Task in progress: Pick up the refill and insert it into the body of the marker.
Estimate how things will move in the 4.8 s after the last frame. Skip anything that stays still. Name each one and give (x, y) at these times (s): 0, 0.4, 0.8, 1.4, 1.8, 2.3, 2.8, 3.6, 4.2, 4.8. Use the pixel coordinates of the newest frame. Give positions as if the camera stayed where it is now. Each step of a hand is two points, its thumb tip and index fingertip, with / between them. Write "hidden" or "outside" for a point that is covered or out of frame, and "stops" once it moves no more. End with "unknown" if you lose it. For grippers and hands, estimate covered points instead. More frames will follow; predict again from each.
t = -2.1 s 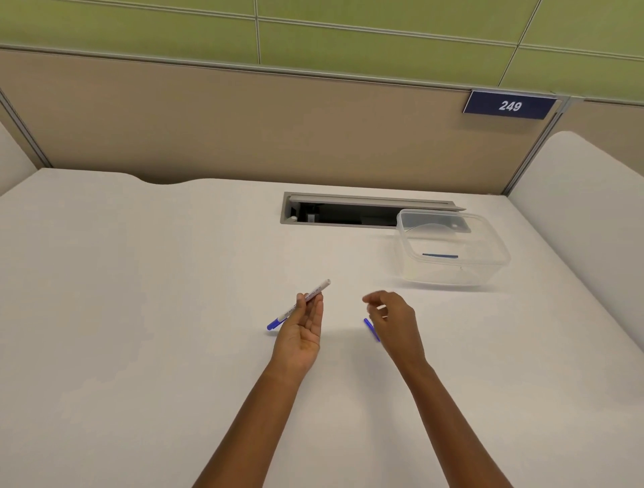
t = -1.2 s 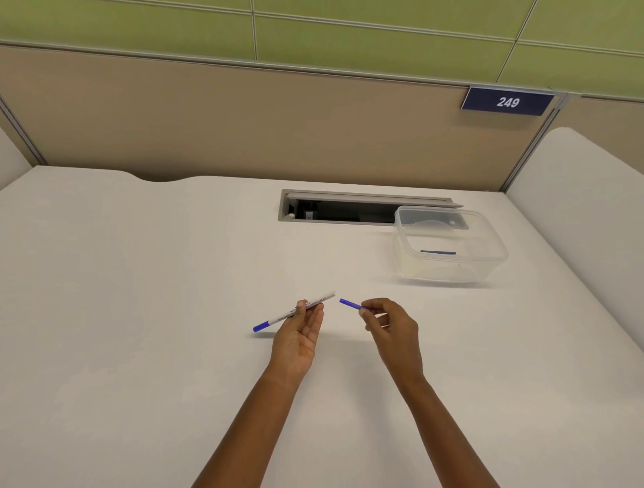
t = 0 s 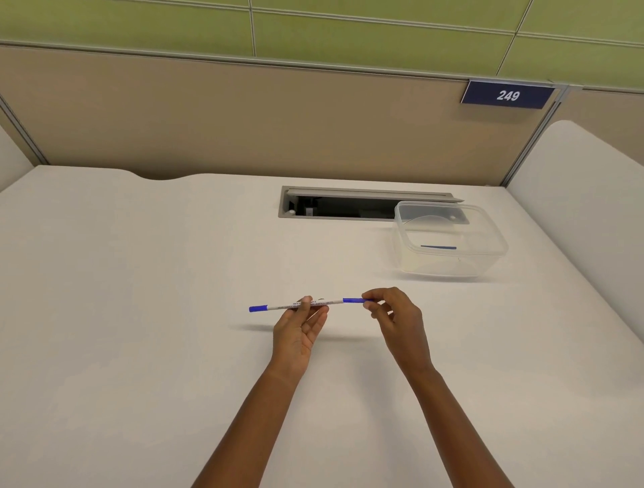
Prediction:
small blue end plug: (355, 300) (357, 301) (356, 301) (355, 302) (355, 303) (354, 304) (354, 307) (354, 307) (353, 310) (356, 316)
right hand: (369, 303)/(362, 300) (362, 306)/(359, 296) (361, 304)/(359, 299) (362, 302)/(357, 304) (361, 300)/(356, 307) (361, 301)/(355, 312) (361, 301)/(355, 318) stops

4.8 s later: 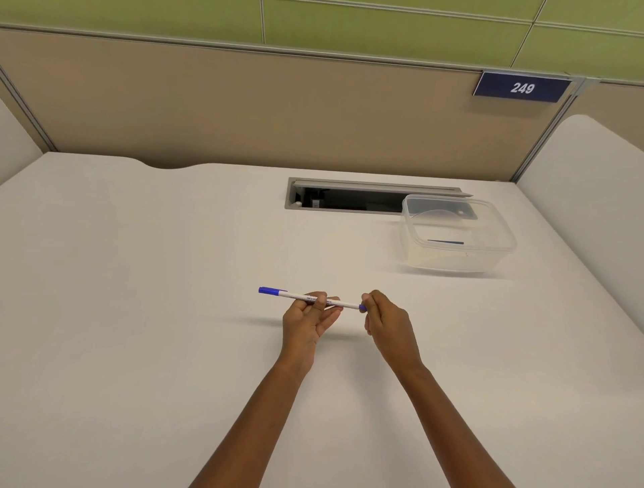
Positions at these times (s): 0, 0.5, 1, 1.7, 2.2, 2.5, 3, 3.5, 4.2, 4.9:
white marker with blue cap: (311, 299) (310, 296) (308, 295) (309, 295) (300, 296) (294, 294) (296, 292) (298, 292) stops
small blue end plug: (362, 308) (359, 303) (358, 304) (359, 304) (351, 306) (345, 303) (349, 302) (349, 301) (350, 301) hidden
left hand: (322, 295)/(326, 295) (321, 291)/(325, 291) (320, 292)/(325, 292) (320, 292)/(325, 292) (331, 297)/(338, 295) (329, 298)/(334, 293) (332, 296)/(335, 293) stops
right hand: (368, 296)/(361, 312) (366, 300)/(361, 313) (363, 302)/(358, 311) (365, 302)/(361, 315) (356, 296)/(355, 321) (351, 301)/(348, 310) (352, 296)/(353, 316) (353, 294)/(355, 316) (354, 297)/(354, 312) (354, 302)/(349, 311)

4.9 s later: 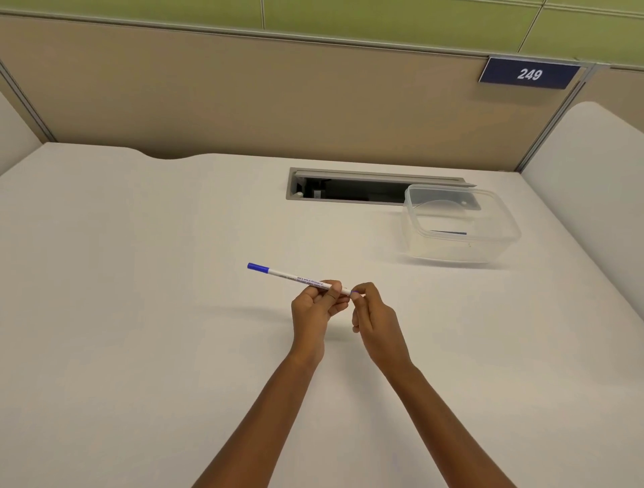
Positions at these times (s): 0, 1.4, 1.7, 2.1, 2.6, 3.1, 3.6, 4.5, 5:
white marker with blue cap: (302, 280) (309, 277) (311, 277) (309, 280) (312, 278) (305, 286) (311, 281) (344, 286) (342, 275)
small blue end plug: hidden hidden (363, 294) (361, 295) (359, 297) (358, 299) (357, 311) (355, 331) (350, 317)
left hand: (336, 284)/(342, 284) (348, 290)/(352, 288) (348, 284)/(353, 284) (344, 285)/(348, 286) (351, 290)/(356, 290) (342, 289)/(344, 292) (347, 290)/(351, 292) (353, 305)/(364, 317) (304, 283)/(292, 263)
right hand: (355, 292)/(350, 302) (363, 297)/(363, 315) (365, 287)/(359, 311) (357, 295)/(358, 298) (361, 292)/(367, 311) (362, 296)/(360, 304) (364, 302)/(359, 316) (341, 283)/(331, 291) (340, 277)/(344, 287)

